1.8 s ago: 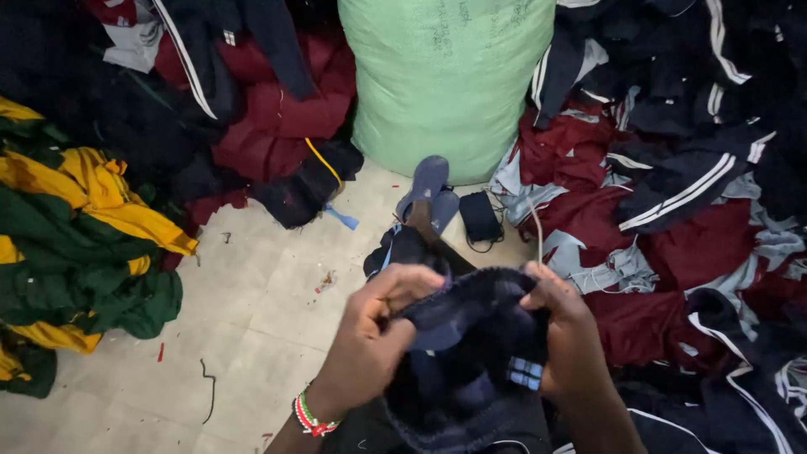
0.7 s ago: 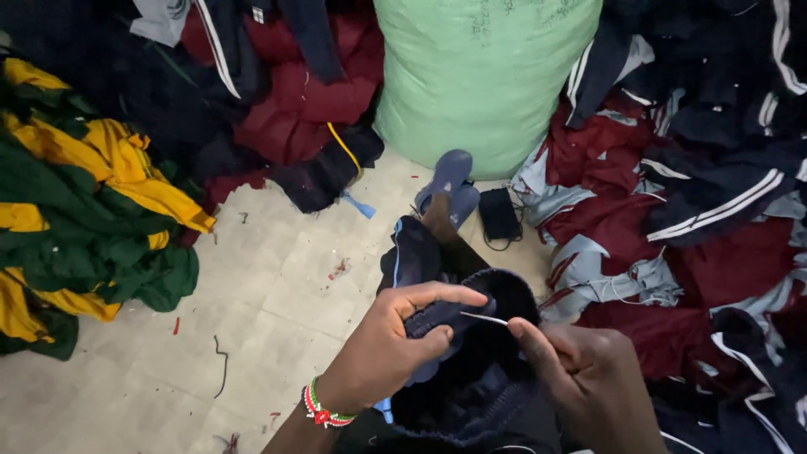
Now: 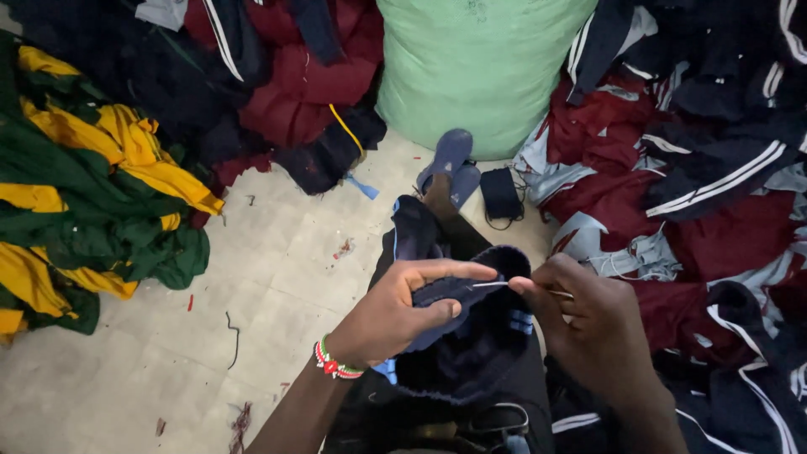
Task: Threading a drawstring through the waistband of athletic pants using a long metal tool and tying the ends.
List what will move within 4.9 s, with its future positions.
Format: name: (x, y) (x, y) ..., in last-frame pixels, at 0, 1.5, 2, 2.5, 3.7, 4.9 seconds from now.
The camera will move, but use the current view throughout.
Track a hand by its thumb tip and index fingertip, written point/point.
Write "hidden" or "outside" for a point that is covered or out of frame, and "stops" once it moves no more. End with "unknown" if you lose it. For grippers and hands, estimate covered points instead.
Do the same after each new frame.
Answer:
navy athletic pants with light blue stripes: (460, 325) (467, 325) (464, 311) (466, 320) (479, 304) (485, 316)
left hand: (447, 316)/(490, 281) (450, 304)/(471, 289) (446, 284)/(447, 283) (455, 311)/(444, 308) (461, 287)/(463, 295) (476, 297)/(477, 302)
right hand: (518, 295)/(537, 300) (470, 294)/(472, 285) (489, 277)/(496, 284) (481, 295)/(489, 295) (505, 314)/(520, 250) (504, 277)/(500, 272)

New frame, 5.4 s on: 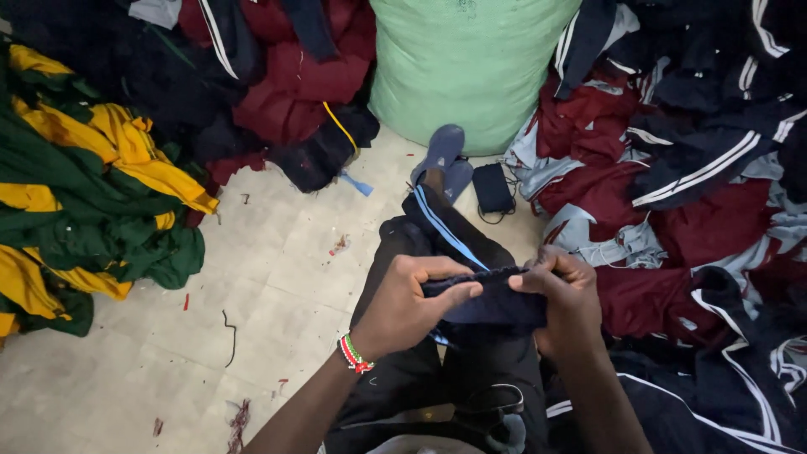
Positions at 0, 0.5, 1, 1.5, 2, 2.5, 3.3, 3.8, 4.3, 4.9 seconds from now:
navy athletic pants with light blue stripes: (487, 305) (487, 310) (492, 285) (475, 291) (478, 301) (491, 304) (480, 315) (487, 307) (481, 313) (486, 305)
left hand: (471, 289)/(477, 289) (500, 290)/(477, 305) (453, 275)/(463, 292) (442, 282)/(456, 300) (469, 272)/(477, 258) (476, 282)/(477, 287) (474, 285)/(479, 281) (465, 293)/(472, 292) (473, 296)/(473, 302) (480, 274)/(443, 309)
right hand: (509, 276)/(532, 284) (537, 246)/(475, 283) (562, 265)/(567, 275) (520, 306)/(518, 214) (479, 284)/(481, 241) (498, 271)/(498, 263) (466, 294)/(471, 262) (517, 267)/(531, 277) (502, 273)/(515, 281) (517, 269)/(502, 284)

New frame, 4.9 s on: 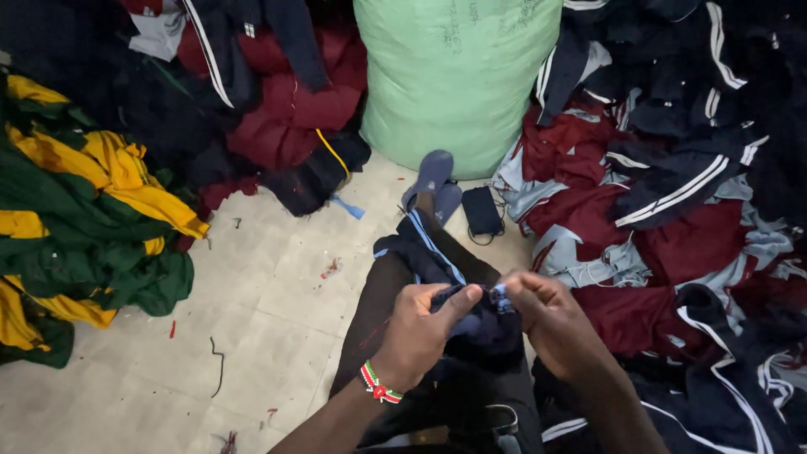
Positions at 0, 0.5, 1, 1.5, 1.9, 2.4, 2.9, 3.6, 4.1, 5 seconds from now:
navy athletic pants with light blue stripes: (482, 323) (462, 318) (465, 317) (484, 309) (478, 312) (480, 321) (466, 299) (465, 311) (475, 316) (466, 313)
left hand: (475, 293)/(441, 328) (447, 285)/(443, 321) (447, 287)/(461, 307) (455, 280)/(451, 293) (459, 289)/(458, 285) (475, 293)/(479, 292) (401, 286)/(428, 269) (412, 306)/(441, 283) (464, 303)/(462, 308) (482, 319)/(468, 316)
right hand: (510, 288)/(497, 303) (492, 284)/(488, 288) (496, 310)/(516, 313) (512, 356)/(509, 241) (493, 268)/(503, 268) (499, 274)/(500, 270) (518, 267)/(528, 277) (501, 283)/(514, 282) (496, 279)/(505, 285) (480, 266)/(473, 294)

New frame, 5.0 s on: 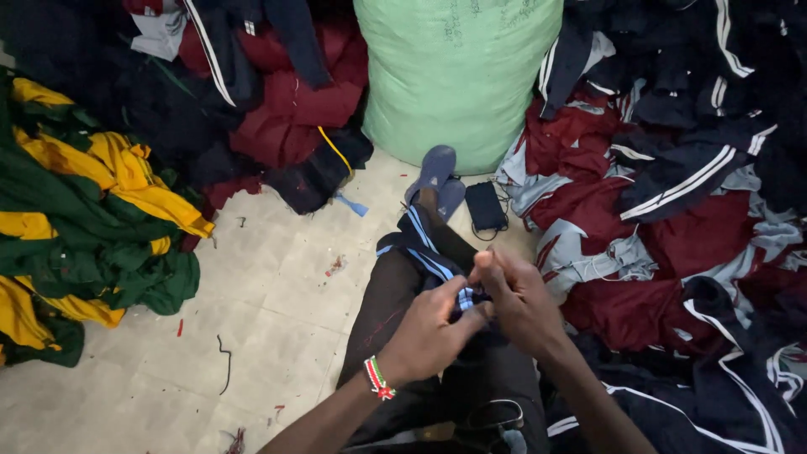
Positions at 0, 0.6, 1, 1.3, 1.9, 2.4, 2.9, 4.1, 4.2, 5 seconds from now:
navy athletic pants with light blue stripes: (469, 308) (482, 307) (494, 283) (501, 287) (478, 307) (477, 317) (482, 323) (472, 338) (472, 335) (482, 328)
left hand: (485, 313)/(471, 310) (455, 307)/(456, 325) (469, 328)/(438, 370) (496, 290)/(488, 304) (426, 288)/(465, 267) (463, 294)/(462, 300) (477, 297)/(479, 301) (476, 295)/(462, 315) (474, 292)/(467, 312) (475, 294)/(474, 310)
right hand: (483, 260)/(476, 288) (555, 264)/(556, 275) (574, 239)/(582, 236) (508, 328)/(512, 241) (499, 274)/(502, 263) (484, 277)/(482, 264) (490, 280)/(493, 289) (498, 291)/(495, 288) (503, 291)/(497, 279) (526, 283)/(528, 286)

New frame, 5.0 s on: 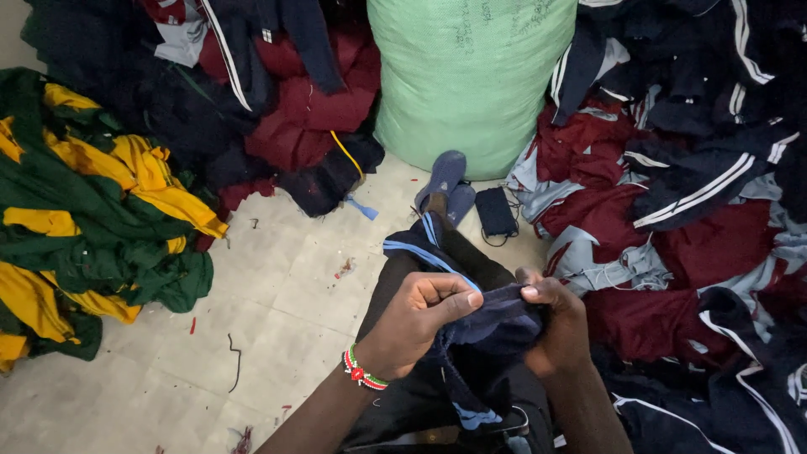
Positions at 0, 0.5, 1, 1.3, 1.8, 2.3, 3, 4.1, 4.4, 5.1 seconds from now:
navy athletic pants with light blue stripes: (485, 334) (478, 326) (475, 333) (470, 331) (477, 325) (474, 319) (469, 322) (477, 324) (478, 329) (477, 339)
left hand: (478, 300)/(478, 316) (471, 297)/(465, 308) (472, 299)/(467, 315) (457, 290)/(465, 297) (452, 311)/(468, 304) (436, 291)/(450, 295) (424, 289)/(442, 294) (459, 303)/(465, 309) (461, 308)/(460, 319) (471, 306)/(466, 317)
right hand: (531, 289)/(533, 292) (500, 289)/(508, 301) (471, 287)/(476, 272) (467, 306)/(468, 292) (492, 287)/(491, 288) (501, 278)/(496, 285) (517, 278)/(503, 271) (509, 280)/(495, 284) (497, 282)/(486, 289) (506, 287)/(492, 296)

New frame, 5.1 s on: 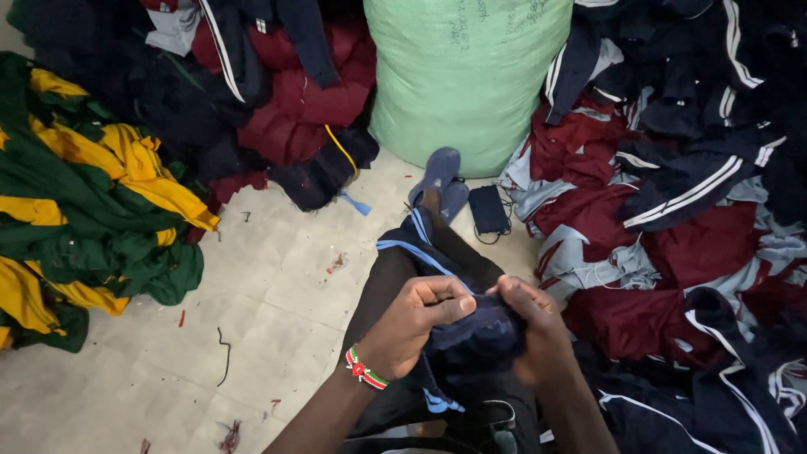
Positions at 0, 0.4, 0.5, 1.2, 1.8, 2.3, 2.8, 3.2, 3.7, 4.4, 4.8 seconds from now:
left hand: (472, 305)/(466, 316) (472, 302)/(472, 309) (473, 302)/(471, 307) (483, 322)/(470, 332) (488, 326)/(469, 332) (475, 330)/(456, 328) (484, 329)/(452, 328) (484, 325)/(447, 323) (480, 325)/(444, 323) (485, 331)/(464, 329) (483, 329)/(461, 329)

